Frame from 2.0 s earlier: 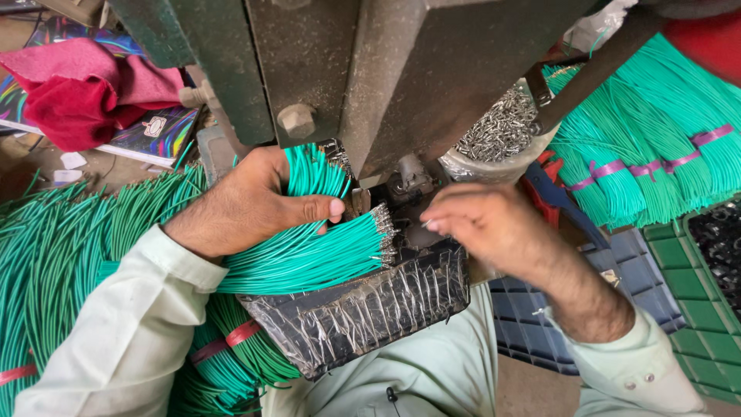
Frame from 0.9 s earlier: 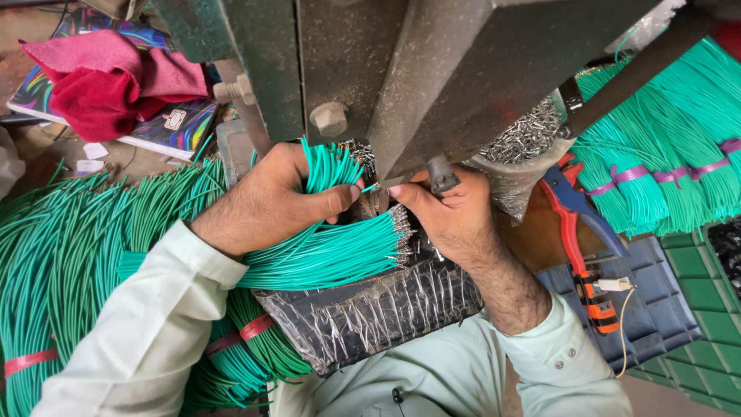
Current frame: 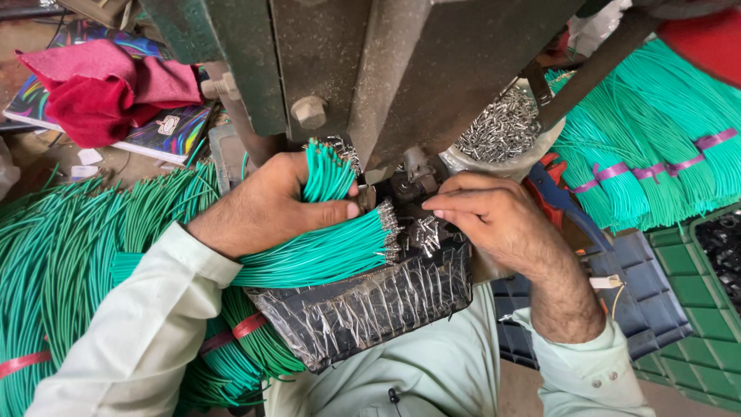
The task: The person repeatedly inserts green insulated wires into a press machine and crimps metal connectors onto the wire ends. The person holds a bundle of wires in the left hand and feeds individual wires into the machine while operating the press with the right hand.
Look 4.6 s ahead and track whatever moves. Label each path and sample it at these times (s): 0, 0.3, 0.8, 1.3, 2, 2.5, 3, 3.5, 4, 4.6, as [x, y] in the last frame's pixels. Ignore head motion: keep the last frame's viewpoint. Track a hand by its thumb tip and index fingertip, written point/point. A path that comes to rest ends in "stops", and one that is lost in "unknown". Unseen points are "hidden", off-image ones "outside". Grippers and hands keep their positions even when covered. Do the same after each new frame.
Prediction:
left hand: [353, 214]/[350, 198] [347, 204]/[348, 199] [344, 195]/[345, 198] [343, 195]/[339, 202] [348, 202]/[347, 200] [346, 194]/[340, 205] [351, 208]/[351, 195] [348, 203]/[348, 200] [346, 193]/[341, 201] [352, 222]/[349, 197]
right hand: [441, 216]/[430, 206] [440, 220]/[438, 211] [395, 183]/[394, 178] [388, 183]/[387, 188] [430, 220]/[427, 211] [387, 188]/[390, 188] [401, 210]/[393, 197] [429, 204]/[429, 193] [385, 188]/[388, 187] [418, 221]/[411, 211]

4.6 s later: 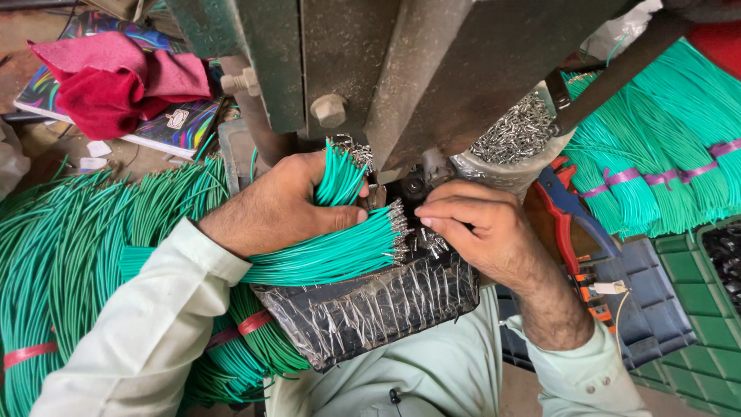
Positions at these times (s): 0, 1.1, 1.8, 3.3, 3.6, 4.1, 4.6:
left hand: [362, 220]/[359, 195] [359, 191]/[351, 200] [357, 197]/[363, 187] [362, 203]/[359, 199] [359, 202]/[357, 195] [359, 192]/[361, 192] [363, 216]/[357, 198]
right hand: [428, 221]/[421, 211] [402, 186]/[397, 185] [442, 230]/[441, 218] [449, 233]/[447, 218] [437, 196]/[435, 190] [397, 188]/[398, 186] [430, 220]/[421, 214]

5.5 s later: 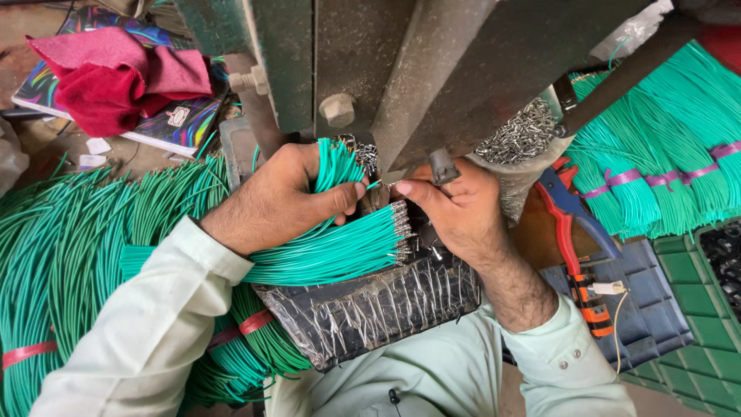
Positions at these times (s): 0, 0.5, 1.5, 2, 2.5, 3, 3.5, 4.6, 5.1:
right hand: [403, 187]/[405, 182] [398, 191]/[404, 190] [405, 187]/[404, 184] [397, 189]/[399, 188] [420, 248]/[425, 239] [408, 186]/[406, 185] [396, 191]/[396, 187] [396, 191]/[394, 185] [450, 235]/[445, 222]

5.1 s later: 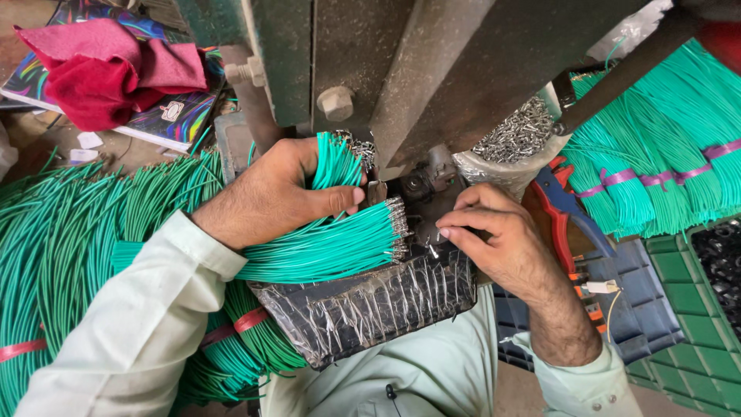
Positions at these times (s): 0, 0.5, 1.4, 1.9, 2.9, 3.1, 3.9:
right hand: [446, 233]/[441, 220] [404, 183]/[405, 181] [441, 238]/[437, 221] [402, 185]/[404, 181] [423, 248]/[432, 237] [425, 208]/[420, 192] [392, 186]/[394, 186]

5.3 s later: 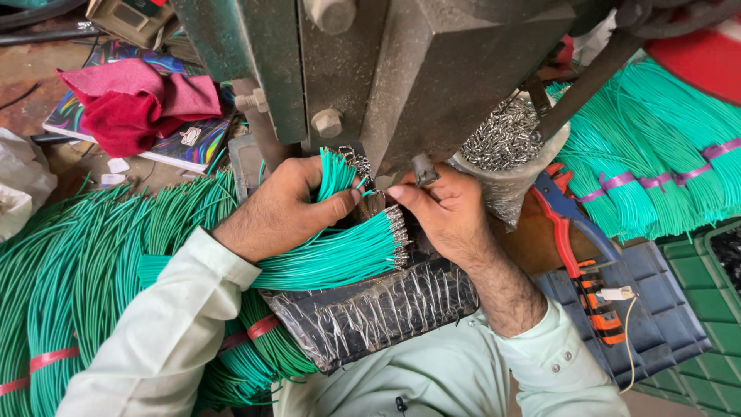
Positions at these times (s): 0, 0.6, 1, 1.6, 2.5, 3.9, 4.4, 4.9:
bundle of green insulated wires: [335, 176] [337, 177] [344, 186] [343, 192] [331, 180] stops
left hand: [356, 201]/[354, 201] [357, 201]/[355, 201] [364, 227]/[359, 200] [364, 232]/[356, 207] [356, 209]/[358, 199] [354, 192]/[357, 199] [356, 203]/[359, 196] [353, 203]/[353, 203]
right hand: [395, 191]/[398, 191] [390, 194]/[390, 191] [483, 162]/[479, 149] [536, 129]/[528, 124] [446, 210]/[441, 203] [430, 235]/[422, 227] [418, 198]/[408, 194] [394, 195]/[399, 198]

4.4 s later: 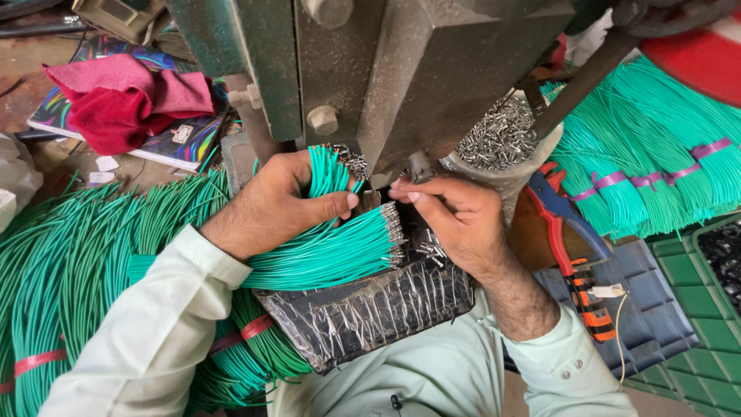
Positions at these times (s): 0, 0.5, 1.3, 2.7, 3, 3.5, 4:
bundle of green insulated wires: [326, 173] [329, 173] [327, 175] [330, 171] [330, 174] [332, 173] [337, 184]
left hand: [352, 202]/[355, 194] [349, 201]/[349, 201] [348, 202]/[354, 196] [351, 199]/[351, 198] [353, 203]/[345, 204] [352, 200]/[348, 200] [359, 225]/[357, 196]
right hand: [414, 196]/[404, 192] [390, 193]/[395, 196] [435, 225]/[433, 213] [427, 246]/[424, 238] [419, 198]/[415, 194] [388, 193]/[399, 196] [422, 229]/[427, 219]

